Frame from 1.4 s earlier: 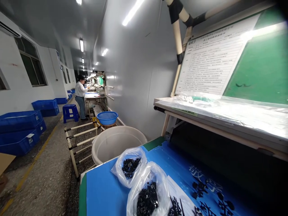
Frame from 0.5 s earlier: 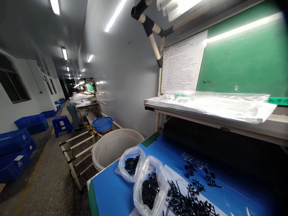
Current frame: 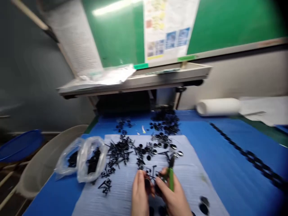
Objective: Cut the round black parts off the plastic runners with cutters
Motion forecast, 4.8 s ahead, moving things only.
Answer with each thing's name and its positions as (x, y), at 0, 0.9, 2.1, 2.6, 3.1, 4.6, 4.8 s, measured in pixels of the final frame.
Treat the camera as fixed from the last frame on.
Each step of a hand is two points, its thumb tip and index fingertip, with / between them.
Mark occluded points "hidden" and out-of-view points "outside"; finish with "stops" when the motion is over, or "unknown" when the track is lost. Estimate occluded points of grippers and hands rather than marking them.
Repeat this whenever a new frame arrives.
green-handled cutters: (171, 173) hidden hidden (174, 211) (165, 210) (143, 157) (125, 158)
black plastic runner: (152, 178) (165, 192) (166, 184) (165, 184) (157, 184) (141, 166) hidden
round black disc: hidden (158, 180) (157, 193) (157, 196) (148, 195) hidden hidden
round black disc: hidden (158, 198) outside outside outside hidden hidden
left hand: (143, 173)/(149, 176) (156, 170)/(155, 184) (155, 186)/(157, 202) (154, 187)/(157, 206) (144, 188)/(151, 203) unknown

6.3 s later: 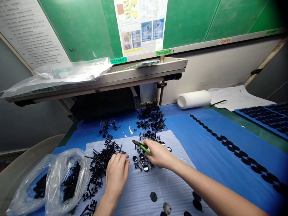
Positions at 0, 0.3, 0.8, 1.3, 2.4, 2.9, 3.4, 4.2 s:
green-handled cutters: (142, 147) (145, 153) (159, 189) (161, 191) outside outside (157, 210) (146, 209)
black plastic runner: hidden (145, 164) (145, 187) (147, 202) (147, 211) (149, 214) (145, 185) (135, 185)
round black disc: hidden hidden (137, 184) (139, 191) (138, 200) (141, 203) (132, 198) (125, 203)
round black disc: hidden hidden hidden (139, 210) outside outside outside hidden
left hand: (128, 160)/(131, 158) (140, 168)/(144, 165) (149, 197)/(153, 197) (124, 190)/(127, 187) (136, 185)/(134, 206) (138, 186)/(137, 209) (129, 191)/(130, 211) (121, 199)/(130, 211)
right hand: (147, 152)/(145, 149) (152, 157)/(148, 153) (152, 201)/(150, 192) (151, 203)/(155, 198) outside unknown

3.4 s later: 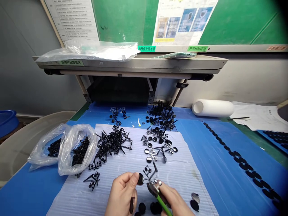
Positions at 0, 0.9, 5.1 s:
green-handled cutters: (158, 197) (148, 193) (184, 170)
black plastic runner: (152, 173) (143, 170) (132, 157)
black plastic runner: (161, 152) (161, 152) (161, 168)
round black disc: (140, 179) (133, 181) hidden
left hand: (139, 172)/(136, 189) (130, 176)/(136, 189) unknown
right hand: outside/(155, 200) (159, 211)/(145, 195) (169, 169)/(172, 165)

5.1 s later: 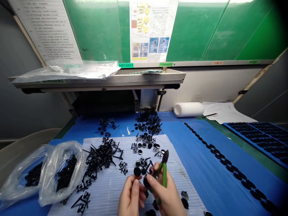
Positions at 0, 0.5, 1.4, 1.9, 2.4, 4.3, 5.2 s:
green-handled cutters: (164, 169) (151, 184) outside (141, 199) (133, 195) (149, 162) outside
black plastic runner: (149, 173) (136, 185) (137, 196) (133, 174) (128, 174) hidden hidden
black plastic runner: (143, 164) (143, 164) (143, 164) (143, 164) (143, 164) (140, 170) (139, 199)
round black disc: (137, 172) (127, 176) (128, 183) (120, 184) (115, 185) hidden hidden
round black disc: hidden hidden hidden hidden hidden (130, 170) (127, 186)
round black disc: (147, 181) (129, 195) (125, 206) (115, 210) (110, 212) hidden hidden
round black disc: hidden hidden hidden hidden hidden (137, 181) (126, 211)
right hand: (151, 171)/(155, 167) (142, 198)/(142, 179) outside/(135, 214) (149, 214)/(136, 205) (142, 207)/(128, 191) (144, 162)/(143, 162) outside

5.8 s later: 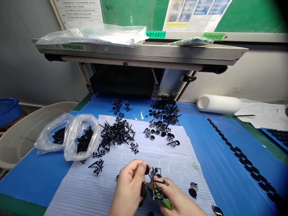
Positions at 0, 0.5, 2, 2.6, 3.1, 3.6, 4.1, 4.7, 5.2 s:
green-handled cutters: (162, 199) (154, 180) (126, 158) (149, 125) (174, 142) (168, 164) (170, 167) (158, 194) (156, 194)
black plastic runner: (155, 182) (147, 157) (134, 145) hidden hidden hidden hidden hidden hidden
black plastic runner: (148, 133) (148, 133) (148, 133) (149, 144) (150, 158) (138, 167) (147, 172) (150, 179) (150, 177)
round black disc: (146, 169) (137, 165) (113, 164) hidden hidden hidden hidden hidden hidden
round black disc: (143, 190) (130, 187) (110, 179) hidden hidden hidden hidden hidden hidden
round black disc: hidden hidden hidden hidden hidden hidden (141, 179) (140, 186) (140, 186)
left hand: (146, 161)/(149, 170) (135, 160)/(133, 175) (113, 161)/(114, 170) unknown
right hand: (167, 208)/(152, 197) (163, 193)/(150, 178) (138, 166)/(131, 161) (148, 129)/(149, 127) (158, 146)/(164, 142) (161, 173)/(160, 167) (159, 178)/(159, 170) (166, 211)/(148, 193) (164, 208)/(144, 189)

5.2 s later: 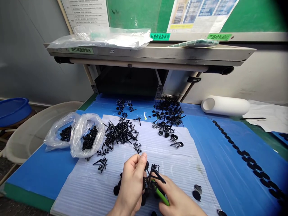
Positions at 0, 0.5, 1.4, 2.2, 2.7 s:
green-handled cutters: (159, 193) (157, 173) (153, 172) (140, 155) (184, 141)
black plastic runner: (153, 176) (151, 155) (151, 153) (138, 147) hidden
round black disc: (146, 165) (141, 160) (141, 160) (119, 158) hidden
round black disc: (144, 184) (135, 183) (134, 184) (116, 176) hidden
left hand: (145, 154)/(142, 169) (139, 155)/(137, 169) (139, 156)/(141, 167) (118, 156)/(120, 165) unknown
right hand: (166, 206)/(147, 188) (164, 188)/(151, 176) (160, 188)/(147, 169) (151, 165)/(145, 161) (179, 145)/(181, 142)

